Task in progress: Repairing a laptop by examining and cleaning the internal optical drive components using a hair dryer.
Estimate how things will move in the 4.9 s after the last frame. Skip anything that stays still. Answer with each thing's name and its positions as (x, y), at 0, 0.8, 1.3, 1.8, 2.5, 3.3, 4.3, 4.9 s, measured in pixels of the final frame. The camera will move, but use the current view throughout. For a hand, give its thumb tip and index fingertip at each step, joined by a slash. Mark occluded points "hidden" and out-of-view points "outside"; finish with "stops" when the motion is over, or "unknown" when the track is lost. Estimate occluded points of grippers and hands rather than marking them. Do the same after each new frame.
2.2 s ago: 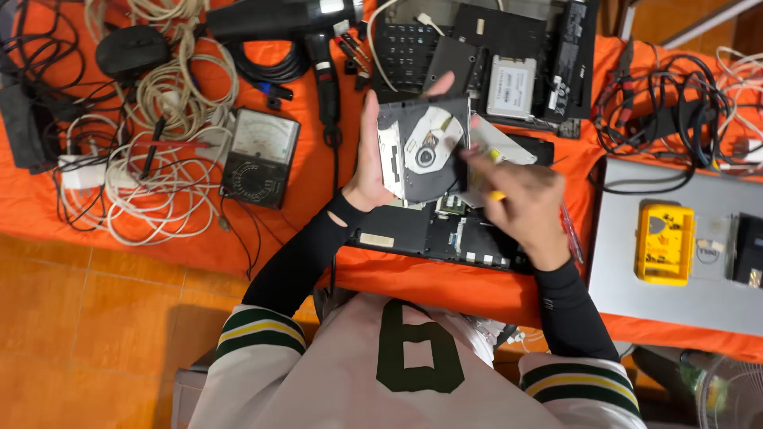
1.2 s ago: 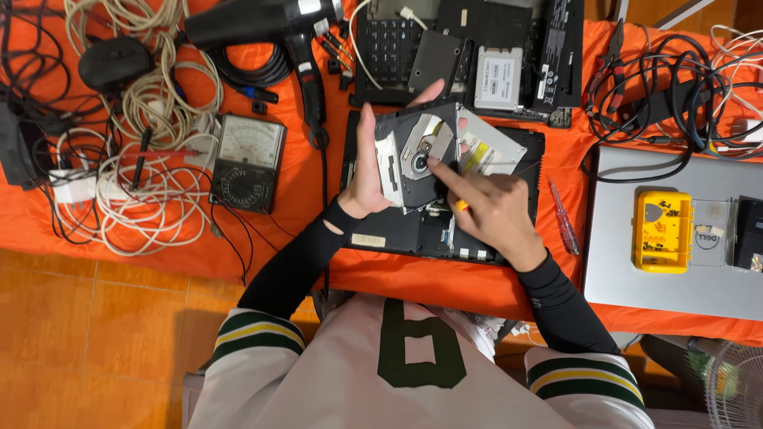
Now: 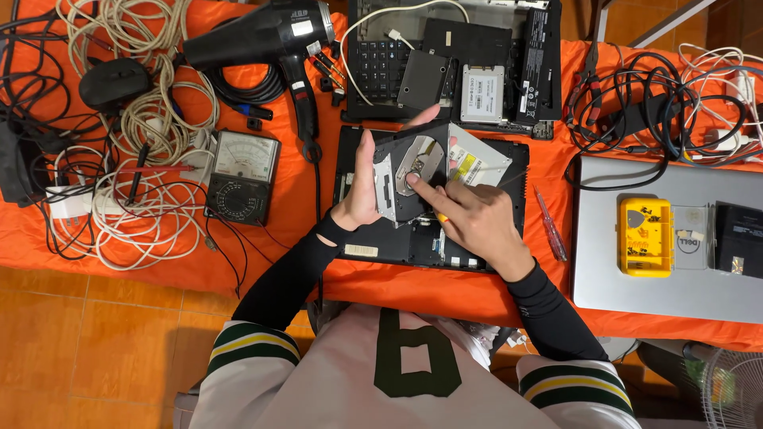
laptop optical drive: (412, 173) (414, 176) (413, 179) (408, 176) (408, 172) (405, 171) (382, 155) (336, 141)
yellow-handled screwdriver: (444, 217) (457, 212) (461, 200) (451, 207) (445, 213) (439, 212) (597, 194) (553, 217)
left hand: (361, 125)/(435, 109) (362, 126)/(441, 114) (362, 119)/(445, 117) (357, 117)/(439, 110) (356, 115)/(440, 109) (355, 115)/(436, 109) (307, 108)/(399, 83) (251, 111)/(334, 69)
right hand: (439, 199)/(412, 180) (452, 196)/(423, 173) (461, 192)/(438, 157) (448, 196)/(425, 163) (445, 202)/(419, 170) (437, 205)/(417, 168) (579, 177)/(595, 167) (547, 235)/(550, 214)

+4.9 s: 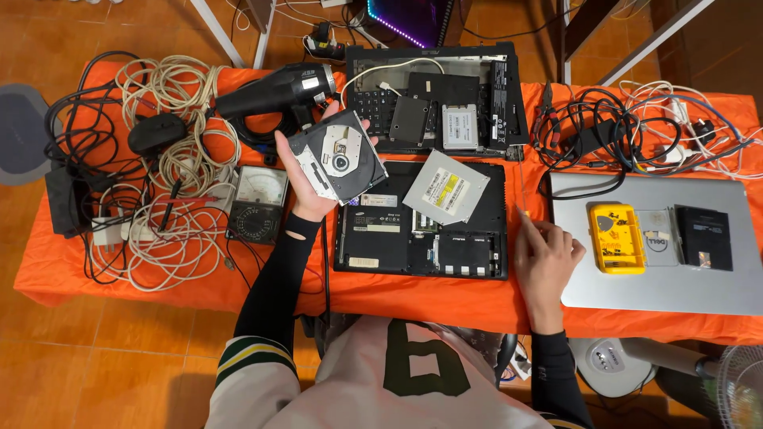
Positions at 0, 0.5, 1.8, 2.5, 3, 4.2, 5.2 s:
laptop optical drive: (339, 156) (306, 139) (246, 135) (302, 138) (318, 139) (316, 146) (324, 137)
black hair dryer: (284, 92) (284, 92) (375, 41) (485, 116) (465, 136) (444, 150) (458, 150)
left hand: (273, 133)/(336, 103) (237, 126)/(294, 88) (165, 160)/(202, 82) (232, 128)/(285, 80) (252, 133)/(303, 90) (251, 144)/(306, 102) (261, 135)/(314, 87)
right hand: (525, 232)/(524, 212) (516, 225)/(518, 209) (368, 101)/(387, 91) (470, 158)/(468, 158) (458, 172)/(455, 168) (443, 188)/(441, 188) (445, 187)/(441, 189)

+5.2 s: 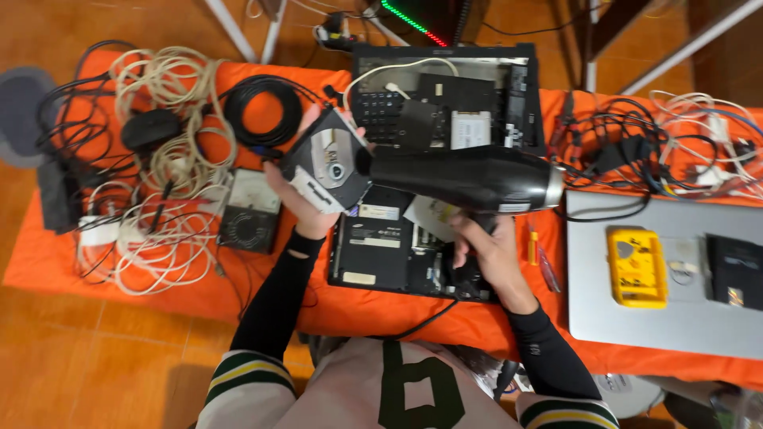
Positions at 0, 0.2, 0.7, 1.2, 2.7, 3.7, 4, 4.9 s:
laptop optical drive: (328, 163) (329, 164) (332, 168) (330, 164) (328, 169) (338, 174) stops
left hand: (259, 162)/(318, 108) (264, 158)/(322, 112) (265, 159)/(319, 115) (265, 162)/(319, 125) (266, 164)/(317, 120) (289, 178)/(333, 124) stops

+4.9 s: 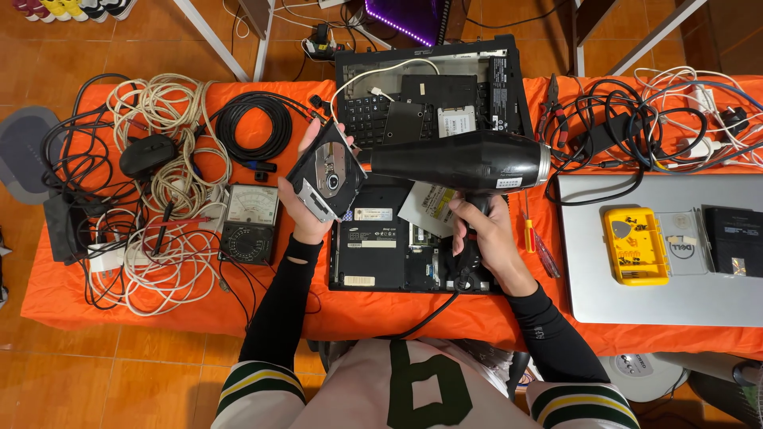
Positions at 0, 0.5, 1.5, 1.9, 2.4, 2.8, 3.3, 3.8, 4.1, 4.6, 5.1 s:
laptop optical drive: (327, 173) (328, 175) (334, 179) (341, 178) (329, 165) (315, 163) stops
black hair dryer: (467, 163) (468, 163) (469, 162) (471, 164) (459, 172) (452, 173) stops
left hand: (273, 179)/(318, 123) (283, 179)/(323, 125) (306, 186)/(321, 121) (325, 204)/(331, 125) (343, 206)/(297, 128) (318, 185)/(272, 125) (313, 189)/(269, 129) (306, 189)/(268, 129) (304, 190)/(269, 130) (301, 189)/(269, 130) (298, 188)/(269, 128)
right hand: (454, 203)/(454, 200) (457, 200)/(454, 201) (455, 201)/(449, 203) (455, 203)/(452, 202) (444, 213)/(440, 218) stops

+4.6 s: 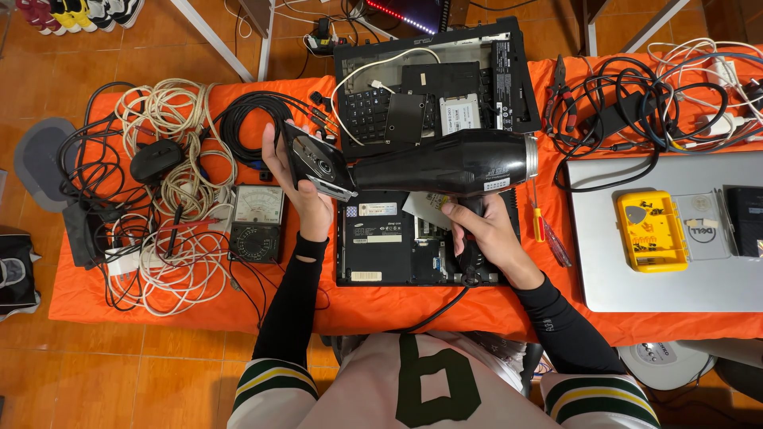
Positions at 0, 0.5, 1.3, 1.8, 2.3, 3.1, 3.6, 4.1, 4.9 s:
laptop optical drive: (318, 161) (320, 162) (317, 162) (315, 162) (315, 163) (313, 163) (299, 163) (319, 164) (309, 165)
left hand: (304, 188)/(270, 129) (301, 186)/(270, 128) (294, 187)/(268, 128) (289, 184)/(268, 132) (284, 183)/(275, 131) (273, 179)/(276, 133) (231, 169)/(276, 122) (268, 155)/(308, 135) (254, 162)/(311, 127)

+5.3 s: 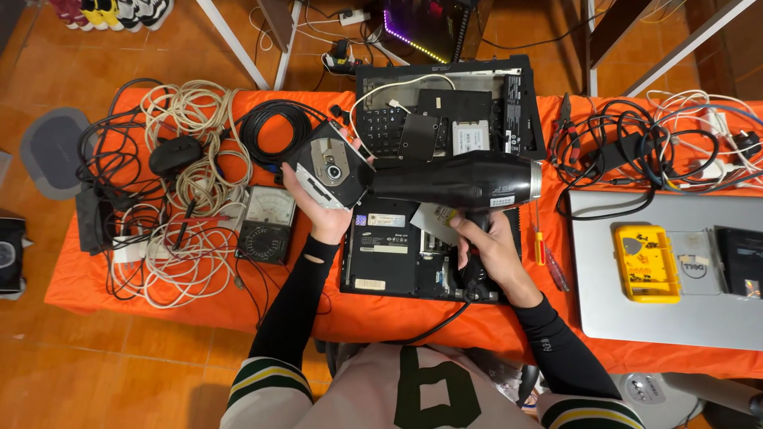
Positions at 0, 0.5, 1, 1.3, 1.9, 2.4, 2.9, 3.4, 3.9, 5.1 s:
left hand: (282, 165)/(331, 131) (285, 166)/(328, 133) (293, 165)/(312, 131) stops

